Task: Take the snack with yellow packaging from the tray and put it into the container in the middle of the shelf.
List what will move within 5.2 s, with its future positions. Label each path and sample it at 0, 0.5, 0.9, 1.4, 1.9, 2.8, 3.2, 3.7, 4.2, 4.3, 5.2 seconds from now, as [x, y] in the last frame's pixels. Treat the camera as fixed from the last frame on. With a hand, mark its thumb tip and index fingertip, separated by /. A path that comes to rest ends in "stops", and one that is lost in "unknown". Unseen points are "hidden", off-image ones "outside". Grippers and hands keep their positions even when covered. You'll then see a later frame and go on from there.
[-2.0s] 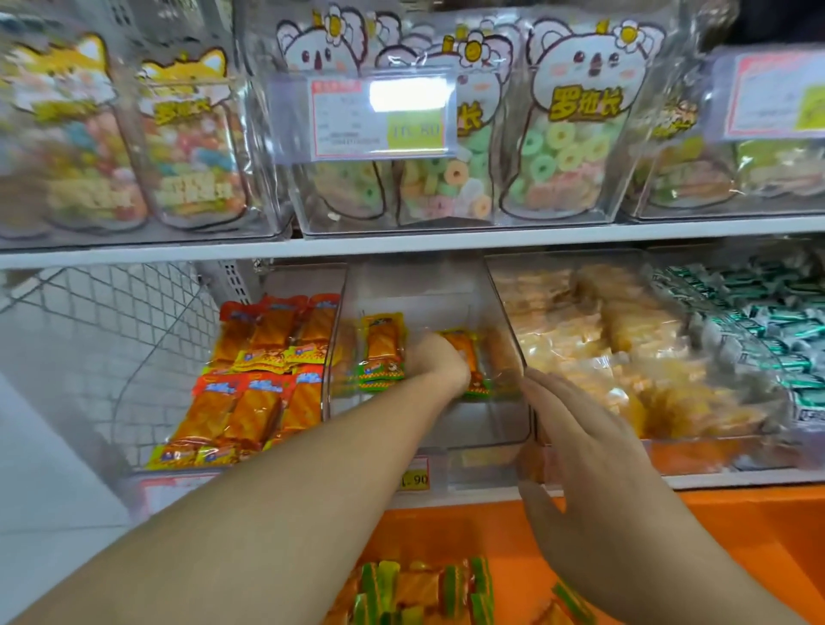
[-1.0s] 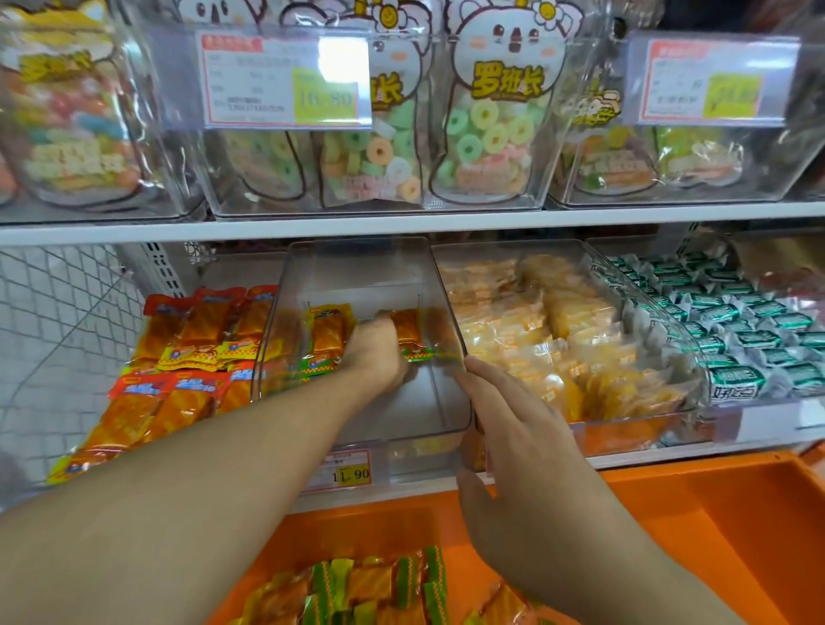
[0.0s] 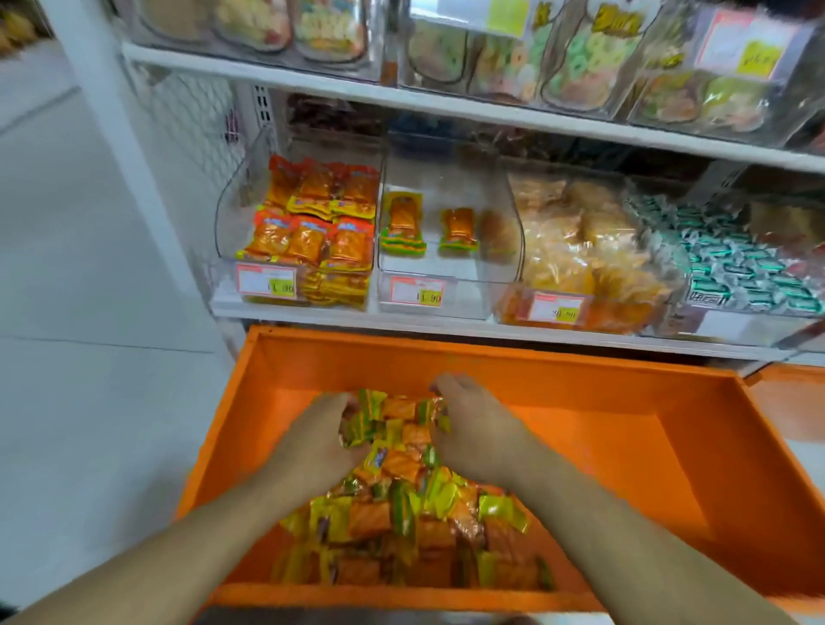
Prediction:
stack of yellow snack packets: hidden [340, 405] [340, 409] [373, 395] [388, 358] [364, 338] [384, 340] [360, 330] [330, 378] [326, 394] [350, 428]
left hand: [373, 447]/[362, 412] [331, 421]/[329, 394] [337, 434]/[333, 416] [347, 393]/[335, 393] [367, 359]/[372, 371] [371, 345]/[342, 283] [346, 360]/[336, 362] [350, 330]/[377, 325] [340, 386]/[341, 369] [334, 402]/[331, 387] [358, 438]/[355, 427]
right hand: [435, 428]/[431, 391] [403, 421]/[413, 395] [407, 434]/[419, 411] [410, 423]/[423, 399] [407, 400]/[416, 379] [389, 361]/[401, 350] [439, 328]/[434, 335] [347, 391]/[368, 306] [430, 402]/[410, 383] [438, 431]/[421, 413] [424, 421]/[427, 415]

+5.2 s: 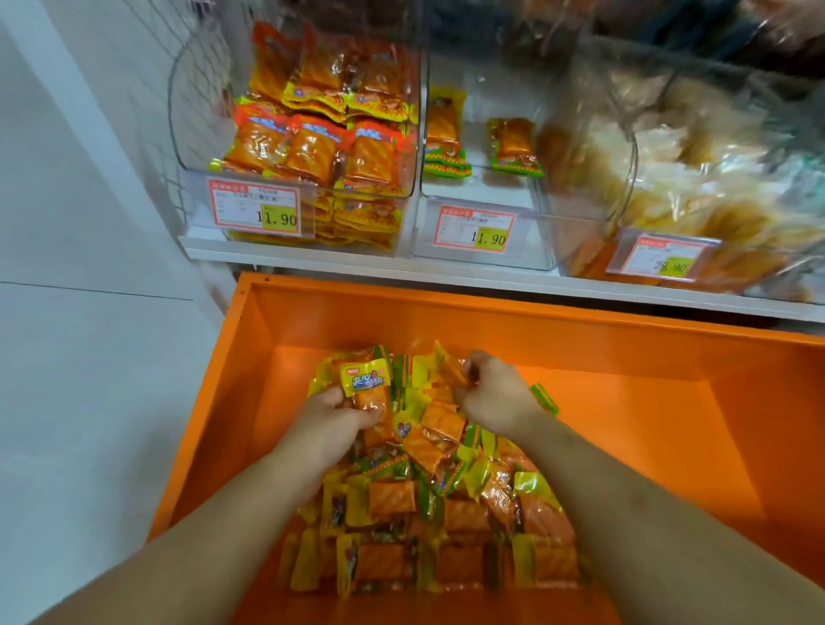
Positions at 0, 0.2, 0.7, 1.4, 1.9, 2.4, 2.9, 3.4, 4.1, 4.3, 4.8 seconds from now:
stack of yellow snack packets: [373, 402] [388, 375] [432, 343] [419, 305] [437, 318] [493, 217] [502, 102] [497, 127] [488, 133] stops
left hand: [383, 414]/[379, 400] [406, 389]/[397, 373] [428, 355]/[447, 340] [436, 294]/[453, 283] [471, 309]/[462, 295] [547, 244]/[487, 134] [518, 104]/[504, 102] [508, 123]/[479, 120] [492, 133]/[474, 95] [500, 142]/[501, 117] [475, 136]/[504, 110]
right hand: [460, 391]/[465, 384] [447, 385]/[465, 370] [466, 401]/[503, 372] [454, 314]/[461, 273] [455, 343]/[463, 329] [528, 214]/[541, 196] [638, 164]/[682, 81] [636, 175]/[668, 99] [634, 195]/[644, 104] [635, 196]/[645, 106] [636, 197]/[653, 101]

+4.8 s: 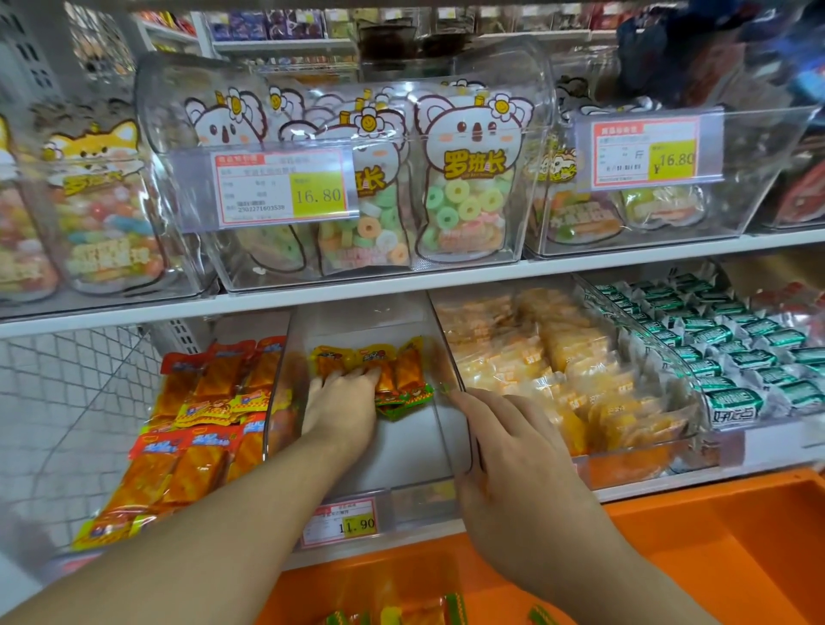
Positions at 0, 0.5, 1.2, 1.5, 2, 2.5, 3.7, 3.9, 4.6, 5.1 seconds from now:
left hand: [358, 394]/[381, 361] [387, 402]/[376, 358] [427, 406]/[420, 355] [426, 416]/[408, 343] [387, 425]/[354, 359] [367, 412]/[370, 362] [351, 531]/[355, 445] outside/[297, 605] outside outside
right hand: [467, 466]/[449, 383] [474, 471]/[449, 384] [474, 471]/[453, 382] [478, 472]/[452, 385] [478, 471]/[453, 385] [480, 472]/[454, 381] [460, 519]/[442, 426] outside/[406, 519] outside outside

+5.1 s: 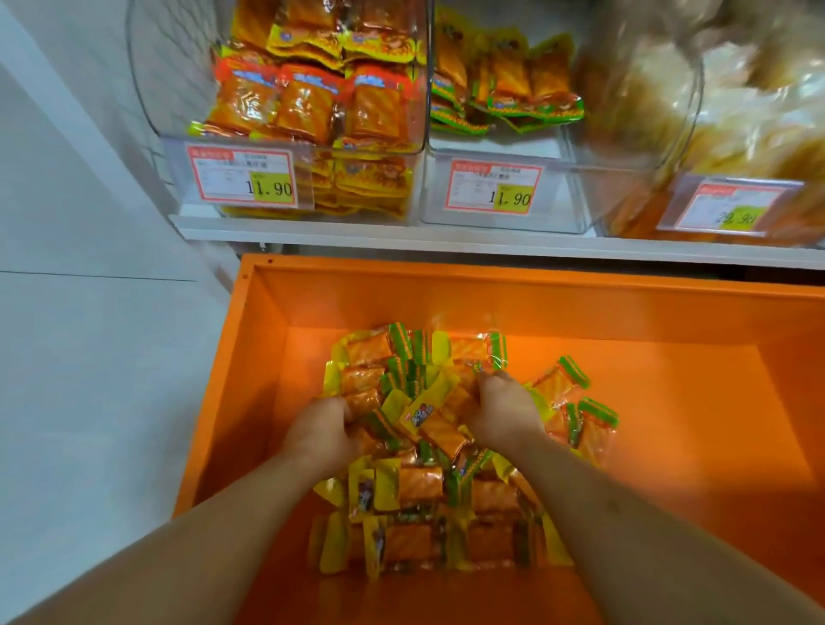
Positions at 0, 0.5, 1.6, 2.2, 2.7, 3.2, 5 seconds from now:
stack of yellow snack packets: [451, 399] [442, 360] [485, 263] [492, 306] [460, 263] [459, 290] [462, 146]
left hand: [358, 442]/[350, 429] [405, 346]/[386, 349] [455, 227]/[427, 226] [443, 289]/[409, 236] [369, 228]/[386, 213] [439, 237]/[378, 191] [396, 237]/[416, 101]
right hand: [468, 406]/[476, 397] [466, 370]/[494, 369] [528, 237]/[543, 298] [557, 246]/[573, 319] [550, 256]/[568, 289] [495, 327]/[508, 293] [466, 154]/[483, 159]

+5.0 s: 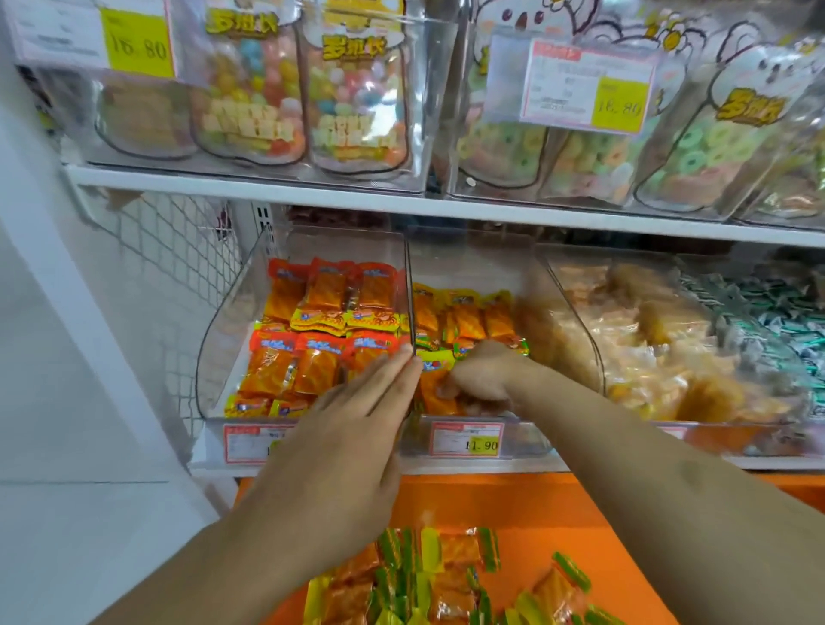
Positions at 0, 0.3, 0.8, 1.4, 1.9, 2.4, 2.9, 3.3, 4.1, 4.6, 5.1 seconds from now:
stack of yellow snack packets: hidden hidden outside outside outside outside outside outside [470, 581] [487, 515] [499, 350]
left hand: [388, 491]/[402, 384] [411, 442]/[425, 338] [412, 470]/[435, 379] outside/[350, 599] outside [319, 618]/[312, 617] outside outside/[421, 588] [434, 579]/[443, 536] [482, 497]/[479, 477] [508, 344]/[491, 323]
right hand: [441, 391]/[455, 395] [430, 390]/[461, 398] [487, 392]/[492, 416] outside outside outside [548, 600]/[547, 612] outside [480, 596]/[473, 553] [507, 526]/[516, 493] [592, 390]/[585, 331]

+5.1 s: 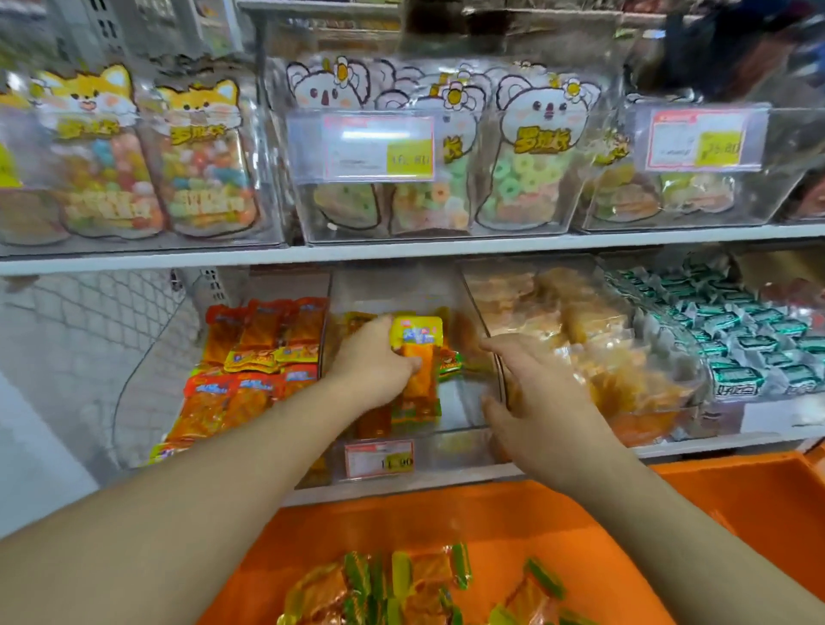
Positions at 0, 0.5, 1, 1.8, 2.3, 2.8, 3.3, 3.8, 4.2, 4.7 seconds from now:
stack of yellow snack packets: [416, 369] [416, 401] [428, 416] [423, 419] [408, 401] stops
bunch of yellow snack packets: hidden hidden hidden hidden outside outside outside [363, 607] [353, 567] [352, 559]
left hand: [423, 362]/[407, 344] [421, 401]/[391, 364] [429, 417]/[455, 416] [429, 428]/[444, 422] [404, 407]/[432, 396] outside outside/[307, 622] outside/[309, 624] outside outside
right hand: [488, 398]/[479, 344] [487, 406]/[485, 347] [490, 403]/[484, 345] [497, 410]/[484, 352] [509, 421]/[487, 375] outside outside/[381, 619] outside outside/[350, 615] outside/[331, 616]

